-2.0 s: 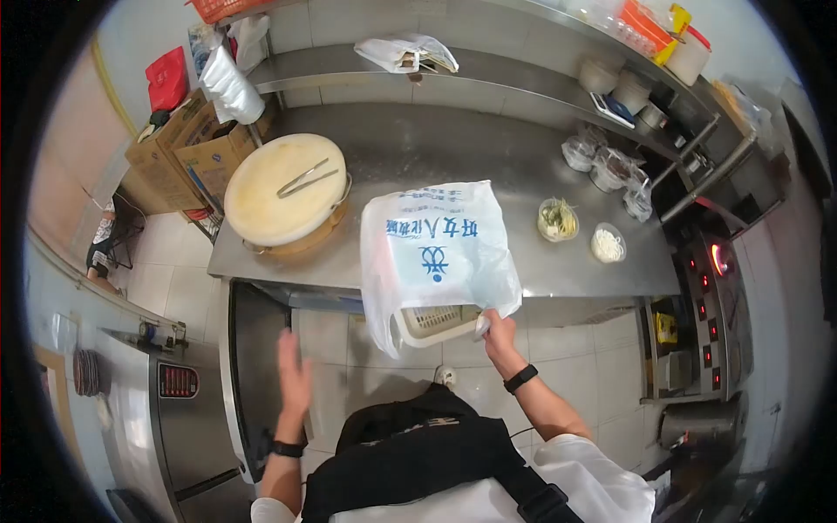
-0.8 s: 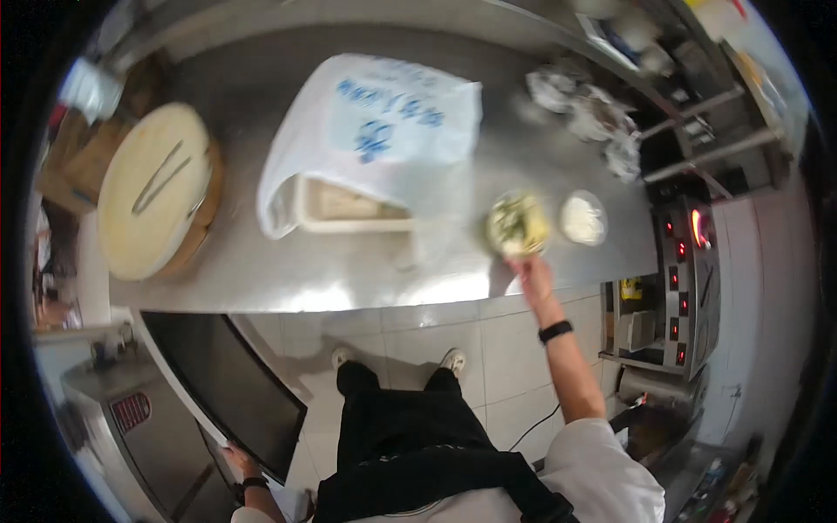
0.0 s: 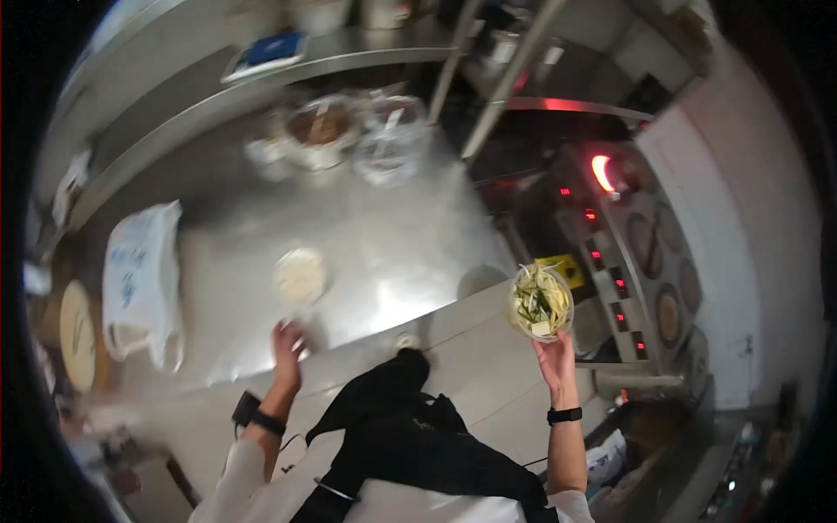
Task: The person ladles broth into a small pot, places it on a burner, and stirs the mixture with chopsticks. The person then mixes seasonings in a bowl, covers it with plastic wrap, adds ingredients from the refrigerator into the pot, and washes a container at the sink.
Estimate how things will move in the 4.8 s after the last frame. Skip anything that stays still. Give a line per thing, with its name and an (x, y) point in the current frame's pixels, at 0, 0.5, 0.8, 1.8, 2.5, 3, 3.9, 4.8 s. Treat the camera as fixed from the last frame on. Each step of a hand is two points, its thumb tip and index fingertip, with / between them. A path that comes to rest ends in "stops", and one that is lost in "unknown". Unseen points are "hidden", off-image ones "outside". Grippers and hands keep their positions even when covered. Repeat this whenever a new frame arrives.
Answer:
clear plastic vegetable bowl: (541, 302) (652, 193) (645, 178) (630, 165) (650, 150) (646, 165) (612, 159) (627, 146)
clear plastic bowl of white noodles: (299, 276) (304, 261) (370, 250) (443, 210) stops
left hand: (289, 334)/(285, 322) (316, 284)/(317, 284) (380, 272)/(377, 268) (457, 229)/(462, 229) (491, 253)/(486, 253) (504, 236)/(500, 238) (633, 153)/(617, 139) (626, 148)/(627, 126)
right hand: (562, 330)/(552, 318) (667, 199)/(660, 201) (656, 171)/(658, 178) (643, 162)/(647, 148) (654, 154)/(657, 142) (659, 170)/(661, 162) (627, 152)/(625, 150) (636, 170)/(635, 167)

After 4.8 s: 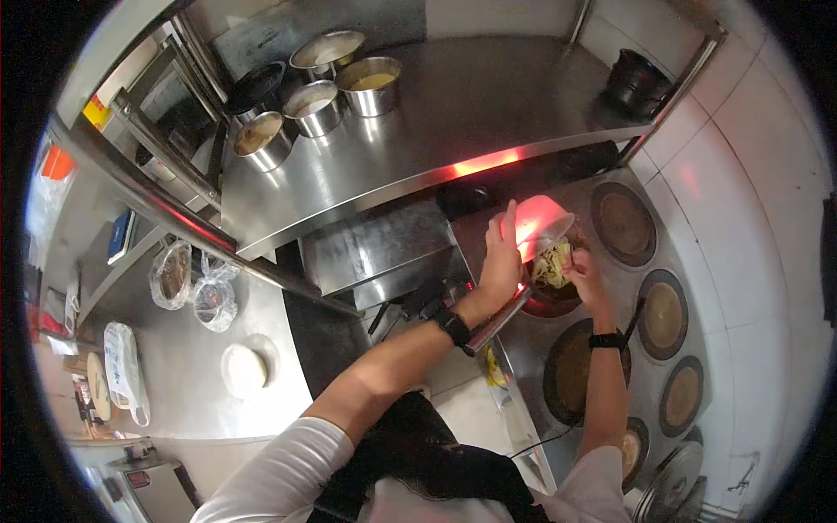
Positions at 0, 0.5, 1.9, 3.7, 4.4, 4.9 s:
clear plastic vegetable bowl: (540, 228) (549, 239) (177, 375) stops
stainless steel refrigerator door: hidden hidden (141, 496) (180, 496) (188, 494) (158, 469)
round stainless steel pot: hidden hidden hidden (166, 413) (169, 410) (145, 458)
left hand: (512, 252)/(510, 204) (515, 262)/(522, 214) outside outside outside (152, 487)/(149, 484)
right hand: (566, 268)/(567, 260) (551, 252)/(552, 252) (200, 462)/(206, 459) (174, 424)/(174, 422) (174, 411)/(173, 406) (155, 468)/(154, 468)

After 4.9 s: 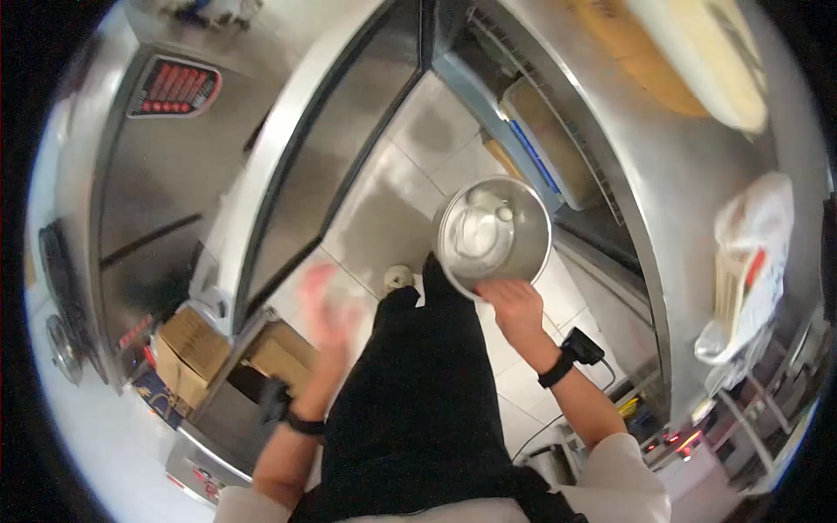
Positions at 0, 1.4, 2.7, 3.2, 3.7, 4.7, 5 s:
round stainless steel pot: (493, 237) (650, 497) (705, 466) (687, 486) (661, 487) (529, 242) (550, 177)
left hand: (353, 301)/(331, 270) (648, 494)/(657, 470) (699, 470)/(703, 455) (674, 494)/(677, 478) (642, 496)/(631, 481) (299, 405)/(290, 389) (206, 332)/(186, 322)
right hand: (494, 296)/(484, 288) (641, 485)/(645, 482) (710, 463)/(711, 461) (697, 480)/(698, 480) (661, 481)/(660, 482) (543, 274)/(537, 270) (554, 200)/(544, 200)

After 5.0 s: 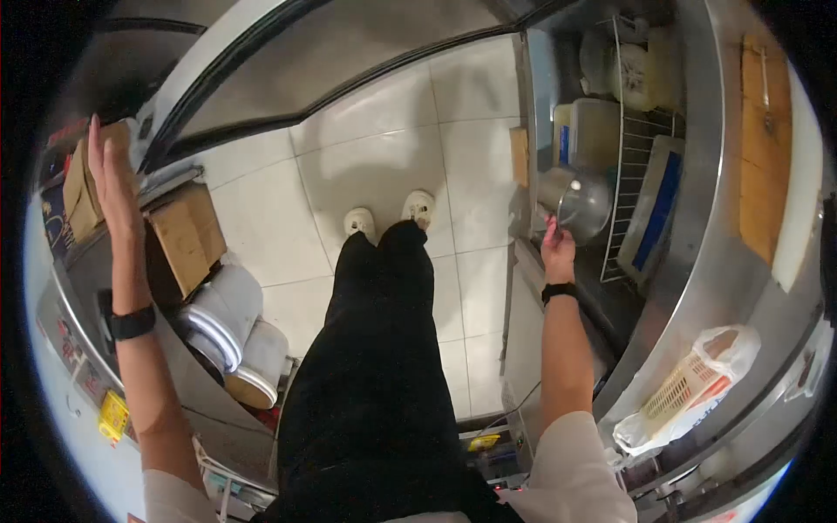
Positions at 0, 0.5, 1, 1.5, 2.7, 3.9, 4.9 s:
clear plastic vegetable bowl: (602, 464) (602, 464) (602, 464) (602, 464) outside outside (187, 491)
stainless steel refrigerator door: (333, 55) (407, 19) (505, 149) (663, 411) hidden hidden hidden
round stainless steel pot: (574, 204) (595, 210) hidden hidden hidden hidden hidden
metal faucet handle: hidden hidden hidden hidden hidden outside (156, 470)
left hand: (108, 140)/(98, 115) (165, 121)/(160, 95) (325, 282)/(286, 226) (498, 463)/(500, 452) (569, 504)/(565, 499) outside (195, 501)/(195, 494)
right hand: (561, 226)/(552, 220) (559, 234)/(557, 226) (483, 400)/(478, 386) (493, 454)/(499, 452) outside outside (162, 464)/(153, 459)

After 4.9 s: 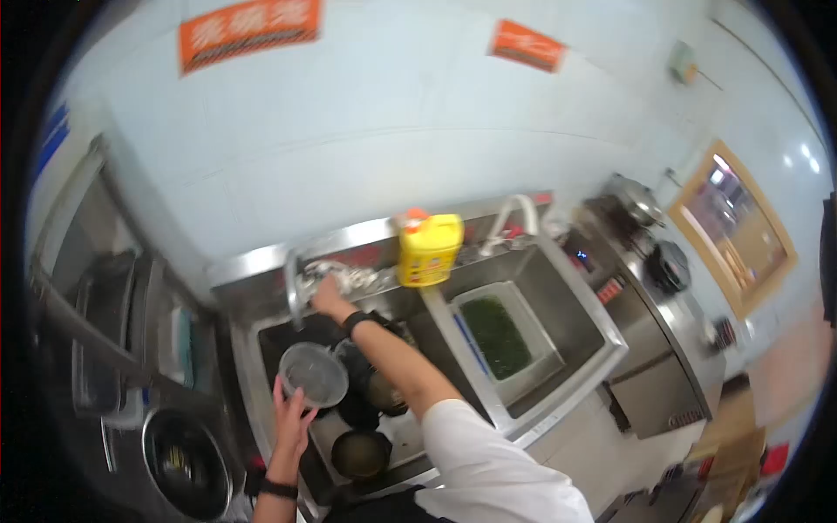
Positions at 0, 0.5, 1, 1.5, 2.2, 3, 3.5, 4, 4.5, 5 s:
clear plastic vegetable bowl: (314, 374) (310, 349) (301, 350) (298, 345) (307, 344) (362, 314) (359, 397) hidden hidden hidden
metal faucet handle: (322, 278) (301, 289) (301, 289) (301, 289) (301, 289) (325, 289) (310, 308) hidden hidden hidden
left hand: (300, 392)/(284, 377) (296, 368)/(282, 359) (280, 361)/(273, 348) (277, 360)/(276, 348) (308, 372)/(289, 345) (322, 447)/(316, 436) (318, 504)/(306, 492) unknown
right hand: (311, 292)/(320, 272) (308, 352)/(303, 345) (314, 373)/(311, 371) (326, 364)/(319, 365) (320, 338)/(316, 331) (354, 298)/(339, 276) (359, 394)/(362, 394) unknown

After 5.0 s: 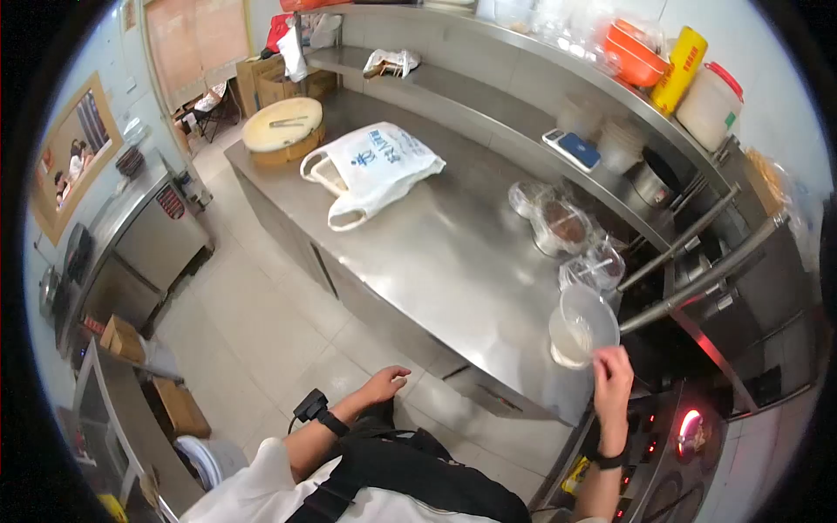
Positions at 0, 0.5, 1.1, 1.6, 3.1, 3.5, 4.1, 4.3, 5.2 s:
clear plastic vegetable bowl: (585, 324) (559, 109) (577, 122) (546, 96) (546, 96) (546, 96) (546, 96) (546, 96) hidden
clear plastic takeaway container: hidden hidden hidden hidden hidden (452, 60) (464, 237) (464, 237) hidden
left hand: (405, 381)/(409, 373) (309, 294)/(311, 290) (303, 246)/(303, 243) (301, 164)/(309, 153) unknown
right hand: (599, 361)/(599, 355) (572, 115)/(573, 111) (583, 107)/(591, 98) (468, 104)/(463, 90) unknown

